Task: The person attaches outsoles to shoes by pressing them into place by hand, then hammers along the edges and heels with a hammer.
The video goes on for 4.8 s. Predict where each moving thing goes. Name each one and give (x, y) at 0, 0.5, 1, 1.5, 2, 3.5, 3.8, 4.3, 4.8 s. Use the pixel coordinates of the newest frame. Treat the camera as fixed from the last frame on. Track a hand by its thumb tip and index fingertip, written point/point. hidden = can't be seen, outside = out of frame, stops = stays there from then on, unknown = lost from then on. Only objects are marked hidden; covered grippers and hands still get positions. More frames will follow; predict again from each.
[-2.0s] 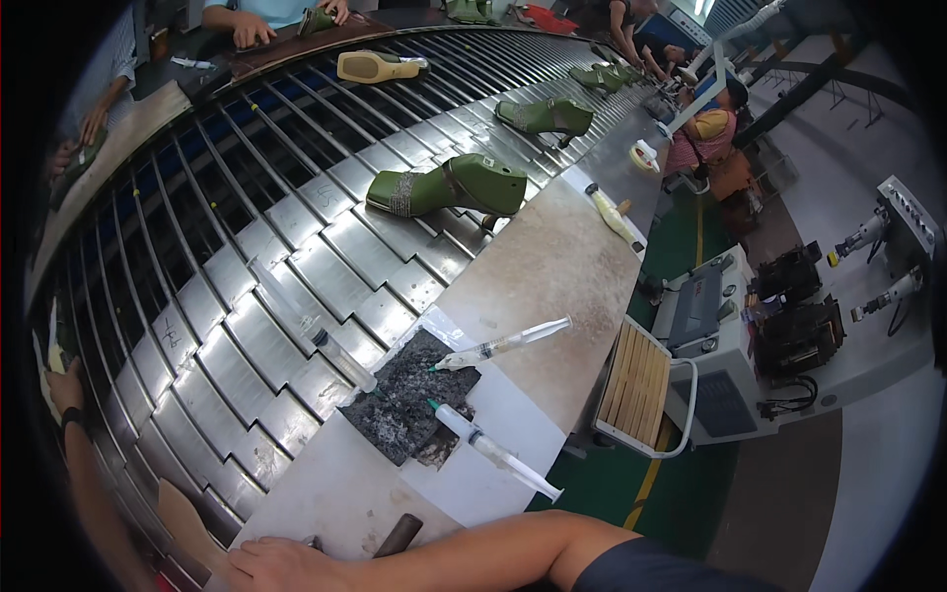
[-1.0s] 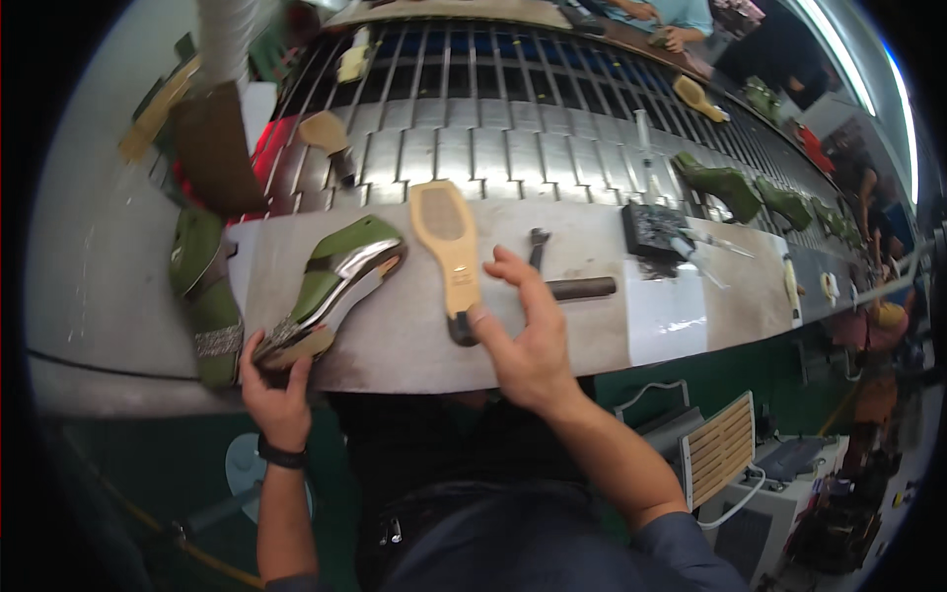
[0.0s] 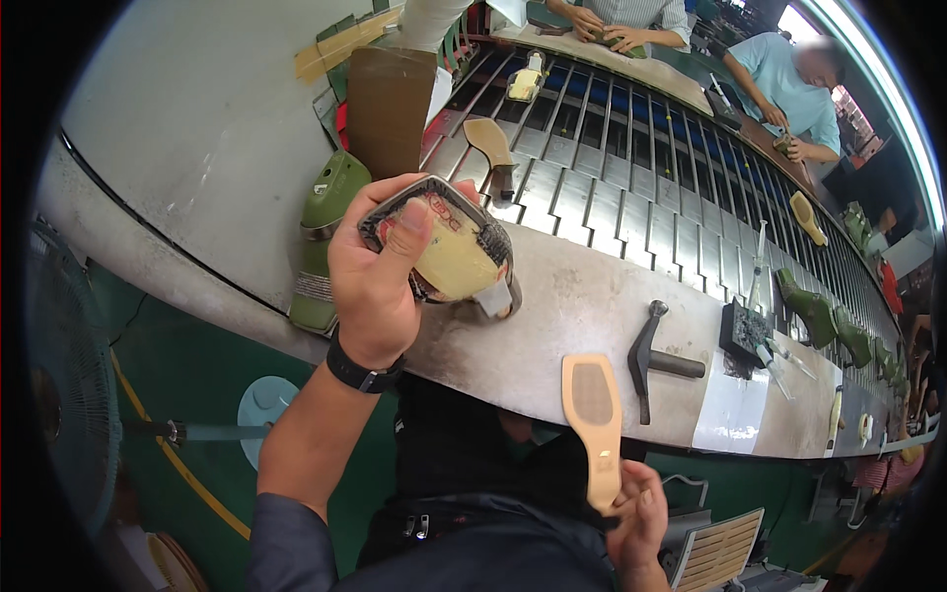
green shoe last with silver sandal upper: (447, 252) (571, 339) (557, 314) (560, 327) (548, 330) (531, 314) (535, 321) (528, 321) (452, 343)
tan outsole with silver heel: (596, 429) (622, 436) (570, 399) (567, 400) (554, 406) (600, 312) (606, 305) (518, 383) (447, 403)
left hand: (422, 198)/(435, 175) (589, 295)/(600, 236) (547, 373)/(595, 275) (576, 420)/(599, 305) (563, 389)/(588, 311) (557, 179)/(612, 198) (573, 213)/(608, 191) (471, 324)/(512, 291) (429, 347)/(401, 321)
right hand: (630, 482)/(621, 455) (615, 466)/(602, 436) (568, 423)/(537, 416) (569, 429)/(537, 422) (553, 429)/(523, 430) (620, 312)/(576, 318) (624, 307)/(583, 312) (534, 401)/(501, 408) (434, 437)/(453, 437)

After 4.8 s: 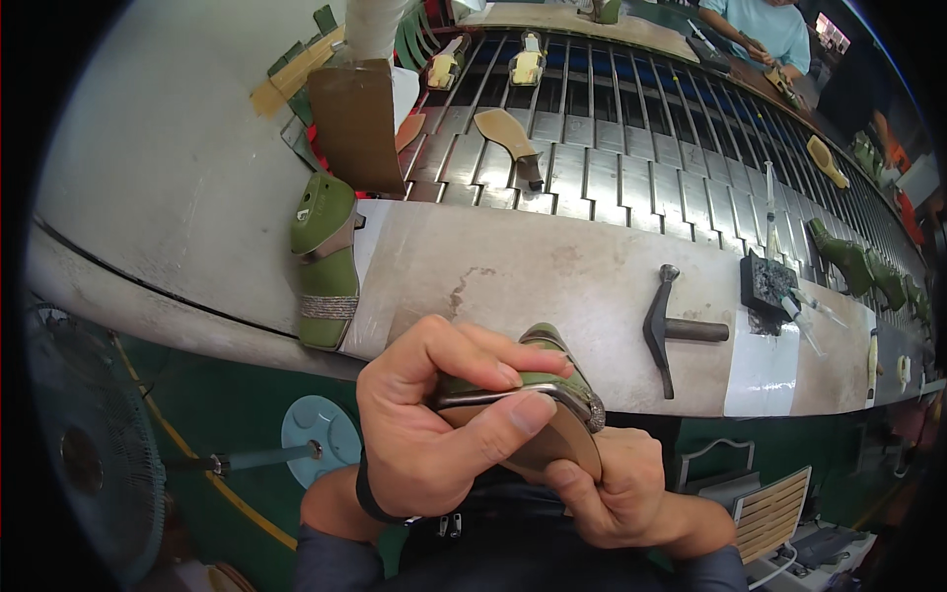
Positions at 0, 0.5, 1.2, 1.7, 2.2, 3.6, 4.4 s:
green shoe last with silver sandal upper: (545, 377) (513, 362) (489, 332) (485, 298) (577, 343) (504, 369) (493, 357)
tan outsole with silver heel: (550, 441) (481, 412) (450, 368) (513, 355) (613, 330) (523, 393) (511, 375)
left hand: (536, 400)/(497, 374) (481, 347)/(435, 312) (409, 273)/(391, 257) (540, 290)/(514, 258) (481, 292)/(508, 273) (483, 287)/(546, 301) (475, 261)/(533, 277)
right hand: (534, 468)/(549, 462) (512, 435)/(532, 435) (502, 395)/(519, 400) (531, 368)/(564, 292) (701, 344)/(675, 317) (538, 365)/(535, 336) (522, 331)/(520, 306)

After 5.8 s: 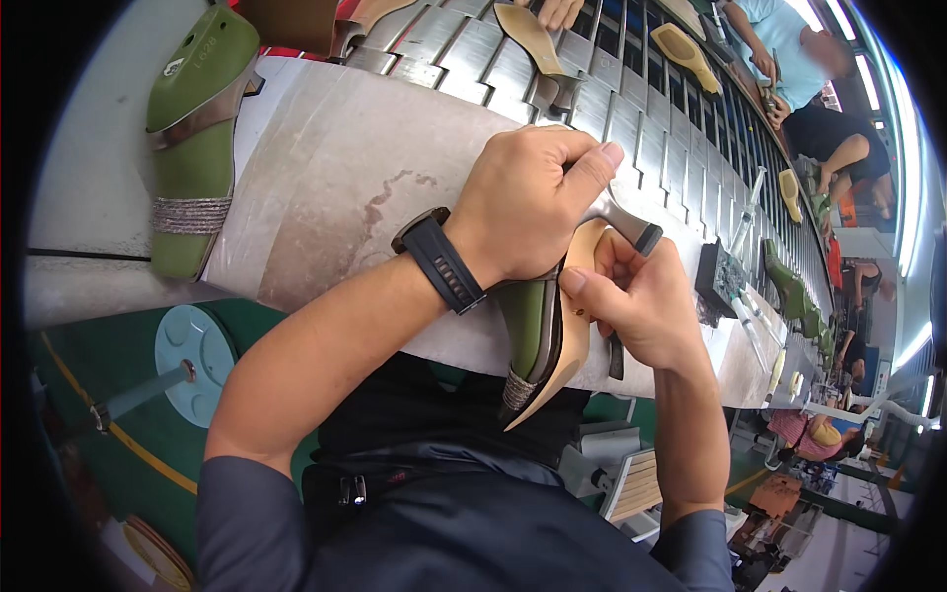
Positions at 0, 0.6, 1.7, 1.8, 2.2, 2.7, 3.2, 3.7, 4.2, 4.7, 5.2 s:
green shoe last with silver sandal upper: (530, 303) (530, 299) (518, 289) (517, 289) (504, 288) (447, 252) (455, 252) (457, 252) (468, 240) (469, 245) (497, 249)
tan outsole with silver heel: (574, 314) (572, 304) (559, 304) (557, 305) (547, 309) (470, 298) (448, 304) (441, 307) (480, 293) (463, 298) (518, 291)
left hand: (615, 146)/(601, 170) (600, 128)/(596, 165) (585, 109)/(590, 151) (581, 112)/(585, 154) (579, 123)/(572, 152) (387, 318)/(371, 237) (431, 334)/(439, 261) (437, 334)/(439, 273) (443, 325)/(440, 264) (439, 324)/(441, 272) (428, 372)/(454, 271)
right hand: (557, 271)/(582, 279) (564, 259)/(567, 240) (547, 231)/(545, 224) (545, 244)/(541, 226) (520, 262)/(528, 211) (483, 308)/(517, 203) (465, 304)/(483, 203) (466, 295)/(483, 213) (516, 294)/(514, 186) (492, 284)/(516, 202) (623, 266)/(651, 233)

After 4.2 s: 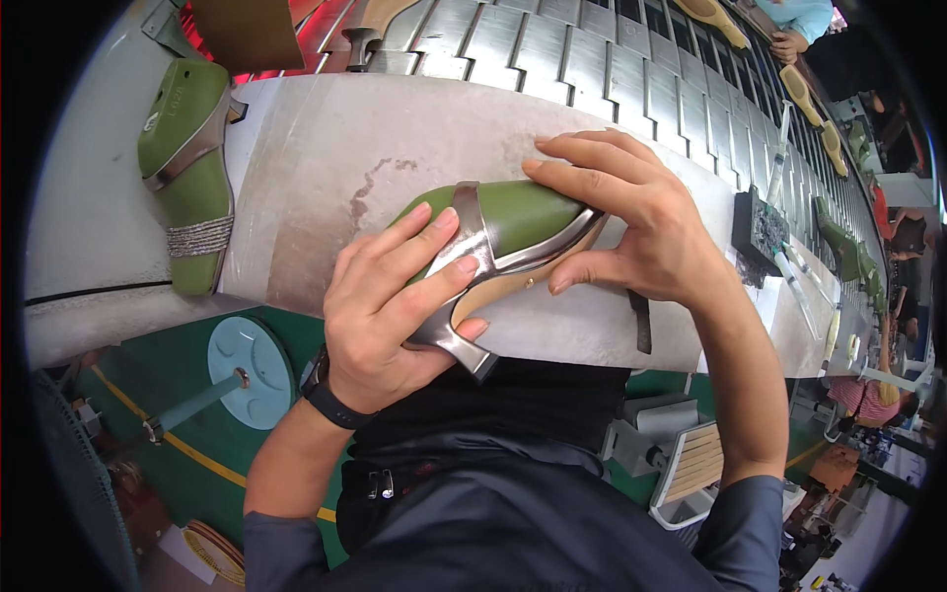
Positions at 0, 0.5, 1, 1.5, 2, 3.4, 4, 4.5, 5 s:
green shoe last with silver sandal upper: (496, 229) (498, 234) (527, 235) (549, 237) (558, 231) (538, 215) (514, 226) (504, 225) (514, 225)
tan outsole with silver heel: (515, 283) (498, 289) (555, 276) (582, 255) (585, 255) (582, 244) (489, 294) (494, 284) (539, 240)
dark cobbler's hammer: (641, 314) (641, 314) (641, 314) (703, 305) (753, 261) (644, 310) (558, 353) (523, 382) (741, 214)
left hand: (482, 318)/(468, 258) (478, 317)/(470, 265) (469, 366)/(483, 264) (551, 279)/(622, 153) (542, 291)/(608, 164) (533, 291)/(597, 160) (511, 247)/(514, 181) (509, 244)/(509, 180) (541, 269)/(537, 157)
right hand: (554, 279)/(535, 167) (528, 271)/(542, 183) (667, 238)/(693, 200) (641, 272)/(644, 241) (645, 271)/(653, 227) (572, 324)/(592, 274) (520, 345)/(535, 301) (476, 361)/(475, 318) (614, 230)/(619, 195)

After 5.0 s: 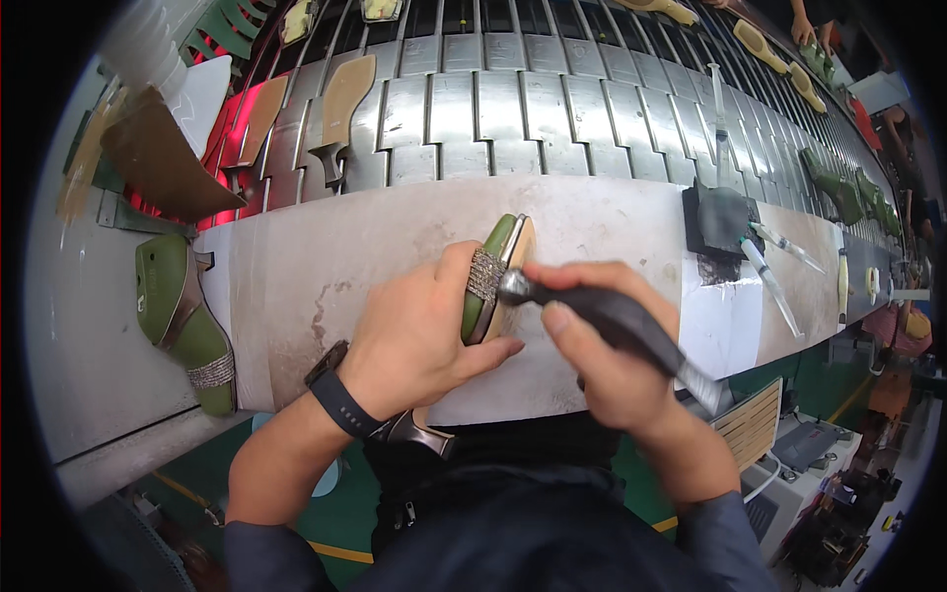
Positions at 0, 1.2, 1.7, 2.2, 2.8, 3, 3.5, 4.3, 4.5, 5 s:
green shoe last with silver sandal upper: (473, 311) (347, 424) (349, 378) (353, 372) (348, 369) (351, 369) (353, 366) (332, 362) (326, 369) (334, 359)
tan outsole with silver heel: (499, 318) (487, 457) (395, 382) (395, 369) (387, 360) (390, 363) (396, 361) (370, 356) (363, 362) (372, 354)
dark cobbler's hammer: (614, 323) outside (524, 438) (502, 429) (461, 465) (466, 502) (487, 533) (432, 490) (426, 527) (438, 501)
left hand: (508, 341)/(479, 242) (487, 447)/(487, 387) (464, 444)/(365, 403) (447, 431)/(382, 413) (408, 421)/(389, 411) (408, 422)/(389, 412) (439, 427)/(378, 406) (401, 420)/(371, 405) (410, 434)/(356, 405) (413, 430)/(357, 407)
right hand: (552, 306)/(552, 269) outside/(577, 557) (493, 436)/(483, 403) (486, 427)/(471, 395) (441, 468)/(414, 437) (441, 494)/(413, 465) (456, 533)/(436, 506) (405, 494)/(397, 450) (415, 528)/(403, 486) (416, 496)/(395, 461)

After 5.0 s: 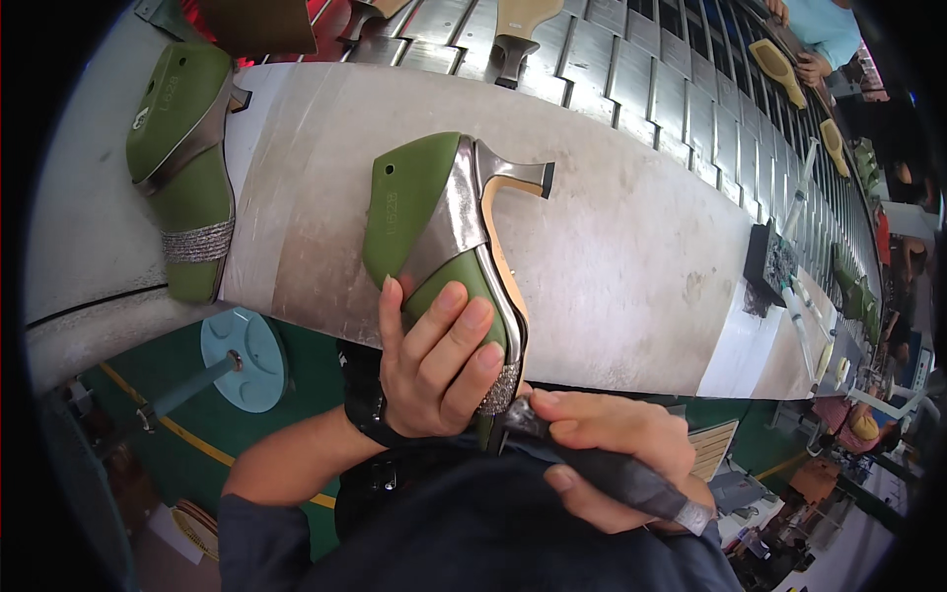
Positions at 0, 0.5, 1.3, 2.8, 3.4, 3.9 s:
green shoe last with silver sandal upper: (448, 269) (471, 297) (467, 291) (457, 281) (435, 268) (422, 254)
tan outsole with silver heel: (509, 278) (519, 278) (502, 281) (500, 305) (479, 271) (467, 291)
dark cobbler's hammer: (607, 468) (669, 321) (620, 237) (605, 251) (606, 315) (632, 324)
left hand: (517, 379)/(492, 342) (510, 374)/(514, 360) (455, 378)/(442, 185) (447, 366)/(486, 201) (443, 342)/(473, 238) (434, 336)/(450, 229)
right hand: (544, 462)/(557, 420) (593, 334)/(576, 290) (658, 161)/(608, 173) (649, 205)/(613, 209) (667, 300)/(634, 286) (605, 283)/(612, 255)

